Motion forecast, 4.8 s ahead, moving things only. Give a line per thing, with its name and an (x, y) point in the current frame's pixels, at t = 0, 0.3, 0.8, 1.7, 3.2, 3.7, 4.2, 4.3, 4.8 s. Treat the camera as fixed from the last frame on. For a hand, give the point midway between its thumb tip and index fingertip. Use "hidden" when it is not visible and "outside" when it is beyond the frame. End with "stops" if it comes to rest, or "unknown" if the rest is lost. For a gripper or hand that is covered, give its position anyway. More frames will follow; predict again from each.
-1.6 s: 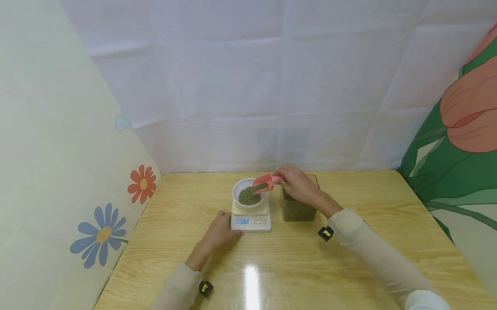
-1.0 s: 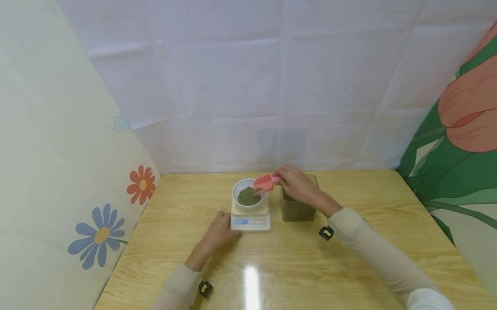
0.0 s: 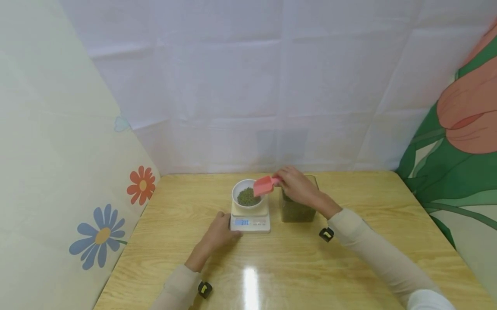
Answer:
pink plastic scoop: (265, 184) (264, 185) (268, 183) (281, 180) (303, 183) (304, 186) (303, 189) stops
right hand: (275, 183) (276, 183) (281, 181) (296, 178) (317, 180) (314, 184) (312, 187) stops

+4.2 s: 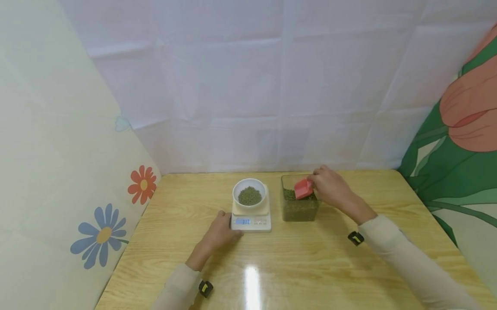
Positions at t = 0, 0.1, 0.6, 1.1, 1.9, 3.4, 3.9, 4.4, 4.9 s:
right hand: (313, 186) (313, 186) (312, 187) (311, 188) (307, 189) (302, 188) stops

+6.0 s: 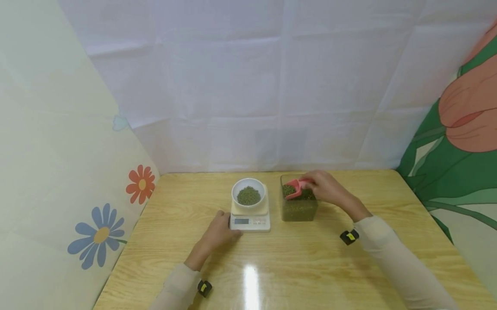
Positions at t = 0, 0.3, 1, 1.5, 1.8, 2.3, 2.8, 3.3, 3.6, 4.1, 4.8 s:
pink plastic scoop: (294, 189) (294, 188) (295, 187) (296, 186) (297, 186) (298, 185) (299, 183) (300, 182) (300, 182) (299, 179) (294, 176)
right hand: (303, 185) (305, 185) (308, 184) (310, 183) (311, 183) (313, 182) (316, 181) (316, 181) (316, 180) (316, 178) (310, 175)

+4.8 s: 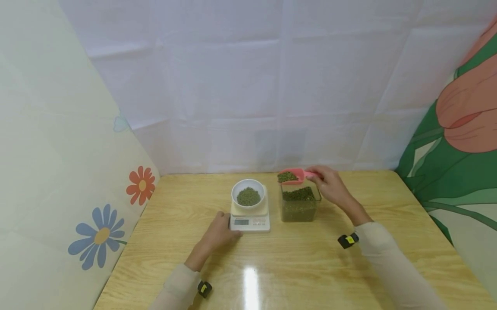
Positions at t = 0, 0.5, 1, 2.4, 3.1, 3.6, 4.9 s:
pink plastic scoop: (294, 177) (286, 175) (278, 176) (267, 179) (264, 182) stops
right hand: (310, 175) (302, 174) (294, 174) (281, 177) (276, 179) stops

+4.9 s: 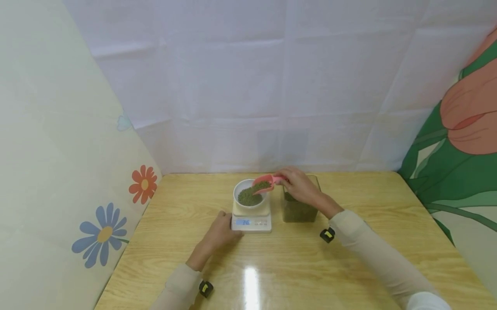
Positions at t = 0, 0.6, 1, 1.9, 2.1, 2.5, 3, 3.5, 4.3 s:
pink plastic scoop: (266, 183) (265, 183) (266, 184) (267, 185) (268, 184) (269, 183) (276, 179) (286, 177) (304, 173)
right hand: (277, 181) (277, 182) (277, 182) (278, 181) (279, 181) (281, 180) (290, 177) (303, 174) (321, 171)

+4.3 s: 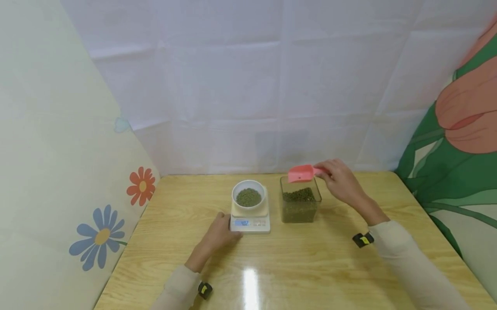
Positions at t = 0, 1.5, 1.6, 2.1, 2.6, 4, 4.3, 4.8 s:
pink plastic scoop: (302, 173) (311, 181) (311, 181) (308, 185) (305, 189) stops
right hand: (319, 171) (325, 179) (323, 179) (317, 183) (314, 189) (310, 194) (312, 190) (310, 189)

